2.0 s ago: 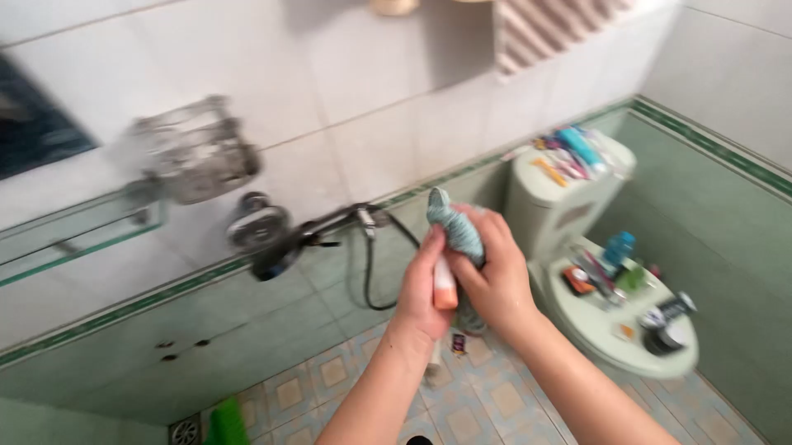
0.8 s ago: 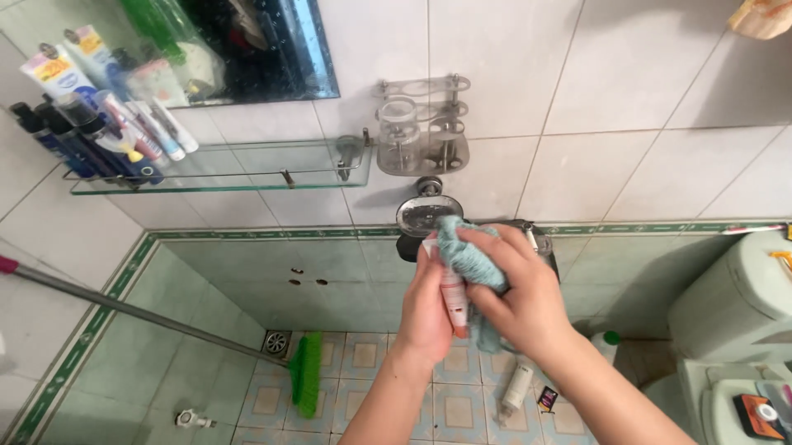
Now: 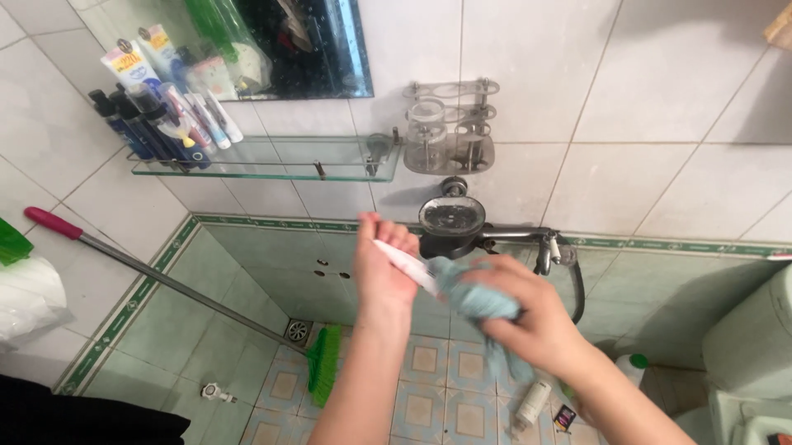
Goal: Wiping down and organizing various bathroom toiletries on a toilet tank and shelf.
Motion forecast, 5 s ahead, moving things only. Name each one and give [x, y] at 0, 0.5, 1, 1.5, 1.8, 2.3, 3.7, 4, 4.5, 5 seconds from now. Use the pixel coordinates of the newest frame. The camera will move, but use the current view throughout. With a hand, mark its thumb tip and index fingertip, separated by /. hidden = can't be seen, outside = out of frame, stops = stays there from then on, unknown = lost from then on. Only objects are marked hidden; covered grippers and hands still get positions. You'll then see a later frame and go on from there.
teal cleaning cloth: [480, 303] [496, 288] [469, 283] [428, 282] [376, 229] [275, 166] [236, 198] [246, 202] [396, 237] outside
white tube with orange cap: [408, 266] [419, 250] [413, 248] [356, 243] [243, 159] [185, 122] [209, 110] [198, 123] [211, 126] hidden
left hand: [359, 213]/[377, 223] [403, 211]/[437, 194] [381, 229]/[417, 218] [320, 220]/[348, 230] [270, 158]/[261, 156] [212, 125]/[193, 123] [207, 185]/[199, 180] [220, 189]/[212, 183] [380, 220]/[378, 208] outside/[744, 426]
right hand: [489, 322]/[466, 282] [483, 295]/[479, 260] [474, 307]/[461, 269] [430, 296]/[412, 266] [377, 233]/[366, 208] [272, 162]/[267, 143] [232, 134]/[241, 137] [221, 145]/[225, 143] [398, 201]/[393, 187] outside

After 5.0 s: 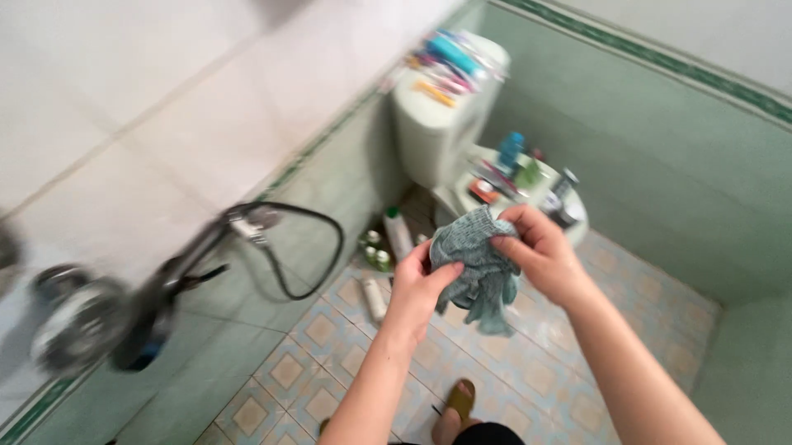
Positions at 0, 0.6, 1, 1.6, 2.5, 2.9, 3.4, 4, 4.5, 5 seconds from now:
teal cleaning cloth: [474, 260] [640, 239] [579, 194] [562, 137] [613, 74] [631, 52] [618, 106] [598, 77] [601, 65] [666, 1]
left hand: [460, 265]/[456, 238] [604, 261]/[595, 224] [587, 204]/[585, 193] [516, 118]/[503, 109] [587, 43]/[592, 38] [552, 39]/[590, 37] [640, 84]/[645, 92] [566, 43]/[562, 47] [567, 27]/[558, 31] outside
right hand: [496, 240]/[497, 228] [678, 221]/[678, 202] [606, 200]/[601, 170] [622, 128]/[597, 126] [699, 56]/[683, 61] [717, 29]/[728, 31] [665, 77]/[631, 90] [671, 42]/[663, 30] [682, 32]/[664, 23] outside

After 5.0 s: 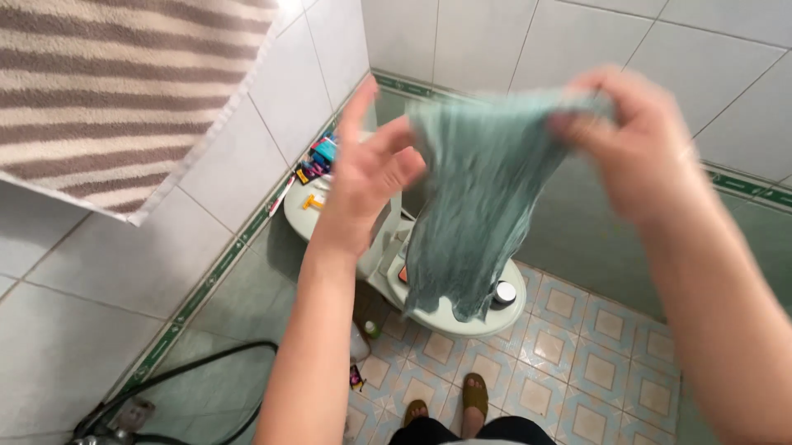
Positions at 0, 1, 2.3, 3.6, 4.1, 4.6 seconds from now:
teal cleaning cloth: [476, 198] [476, 273] [475, 235] [366, 291] [338, 306] [358, 296]
left hand: [415, 155]/[394, 82] [435, 256]/[443, 257] [457, 231]/[474, 225] [307, 413]/[287, 408] [270, 426]/[252, 406] [265, 372]/[271, 387]
right hand: [554, 120]/[559, 111] [510, 267]/[504, 252] [475, 230]/[484, 200] [375, 261]/[371, 241] [342, 292]/[334, 274] [360, 287]/[352, 265]

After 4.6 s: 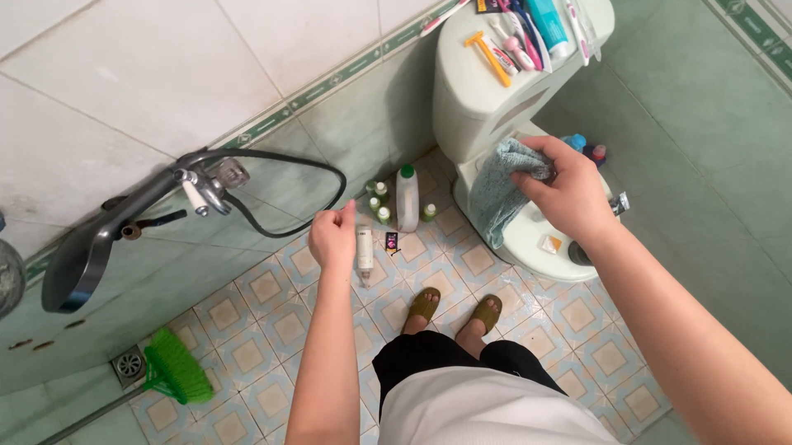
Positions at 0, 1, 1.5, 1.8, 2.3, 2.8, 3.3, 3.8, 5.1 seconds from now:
teal cleaning cloth: [504, 185] [627, 258] [620, 289] [598, 278] [615, 277] [591, 263] [622, 243] [508, 280] [465, 299]
black jar with gold lettering: [578, 253] [578, 253] [578, 253] [578, 253] [586, 259] [557, 263] [577, 254] [474, 236] [443, 295]
small white-lidded jar: [605, 255] [605, 255] [605, 255] [610, 251] [630, 257] [593, 245] stops
left hand: [348, 204]/[345, 220] [613, 273]/[613, 256] [578, 271]/[572, 263] [577, 262]/[585, 238] [580, 265]/[603, 236] [569, 274]/[563, 237] [610, 275]/[588, 229] [511, 283]/[477, 218] [481, 331]/[450, 243]
right hand: [514, 177]/[517, 148] [661, 232]/[686, 203] [612, 294]/[623, 281] [606, 283]/[599, 270] [615, 287]/[619, 269] [591, 271]/[592, 254] [609, 254]/[622, 228] [503, 318]/[499, 261] [449, 315]/[436, 277]

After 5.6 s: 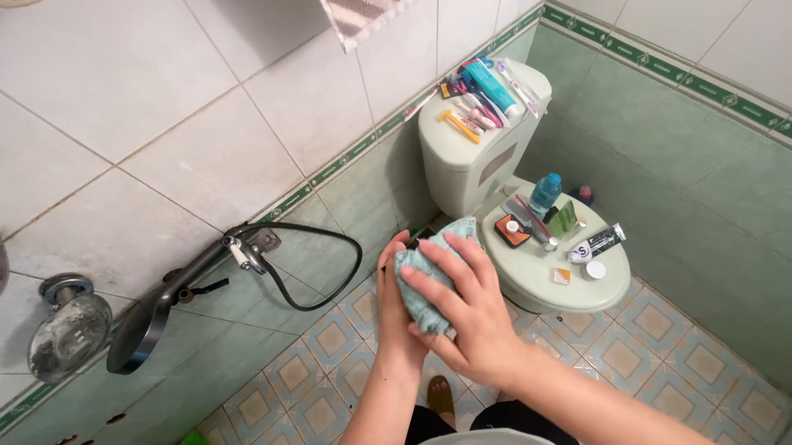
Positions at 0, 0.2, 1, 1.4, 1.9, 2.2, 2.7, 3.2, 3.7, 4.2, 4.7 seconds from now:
teal cleaning cloth: [433, 278] [459, 223] [469, 242] [441, 264] [446, 299] [435, 395] outside outside outside outside [214, 374]
black jar with gold lettering: [418, 253] [463, 289] [434, 289] [411, 289] [398, 357] outside outside outside outside outside outside
left hand: [391, 251]/[405, 235] [429, 276]/[437, 243] [384, 259]/[411, 227] [408, 276]/[393, 240] [337, 359]/[358, 300] [252, 444]/[319, 393] outside outside outside outside [96, 382]/[87, 373]
right hand: [427, 294]/[430, 236] [474, 229]/[447, 226] [468, 250]/[445, 232] [438, 276]/[442, 233] [443, 296]/[425, 280] [448, 392]/[433, 343] outside outside outside outside [211, 353]/[212, 325]

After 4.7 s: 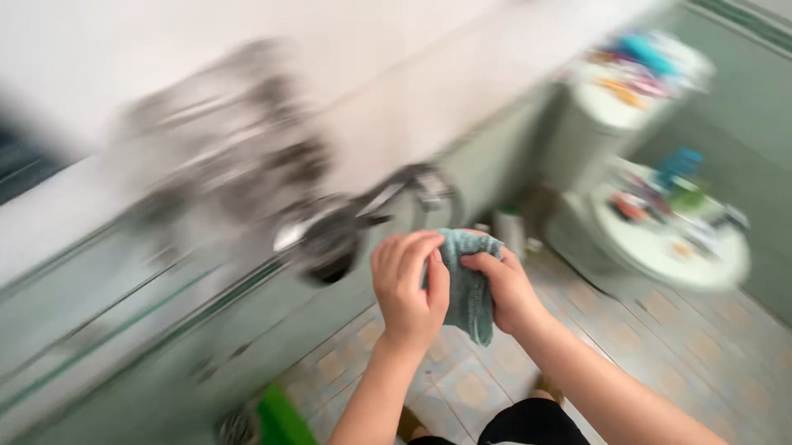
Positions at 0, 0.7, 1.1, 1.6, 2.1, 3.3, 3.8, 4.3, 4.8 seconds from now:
teal cleaning cloth: [465, 278] [741, 259] [695, 231] [759, 226] [728, 217] [477, 309] [454, 395] [420, 399] [420, 389]
slim clear vial with silver cap: [705, 201] [705, 201] [692, 210] [729, 201] [685, 209] [413, 297] [359, 330] [308, 392] [265, 423]
left hand: [437, 252]/[439, 240] [728, 220]/[729, 216] [696, 227]/[696, 223] [722, 215]/[721, 191] [678, 227]/[673, 227] [403, 316]/[417, 260] [341, 341]/[360, 282] [302, 381]/[301, 306] [222, 404]/[258, 388]
right hand: [468, 257]/[457, 236] [737, 240]/[737, 246] [687, 218]/[688, 207] [739, 210]/[731, 204] [715, 194]/[712, 173] [489, 360]/[461, 328] [448, 387]/[413, 364] [403, 393]/[368, 367] [339, 367]/[336, 396]

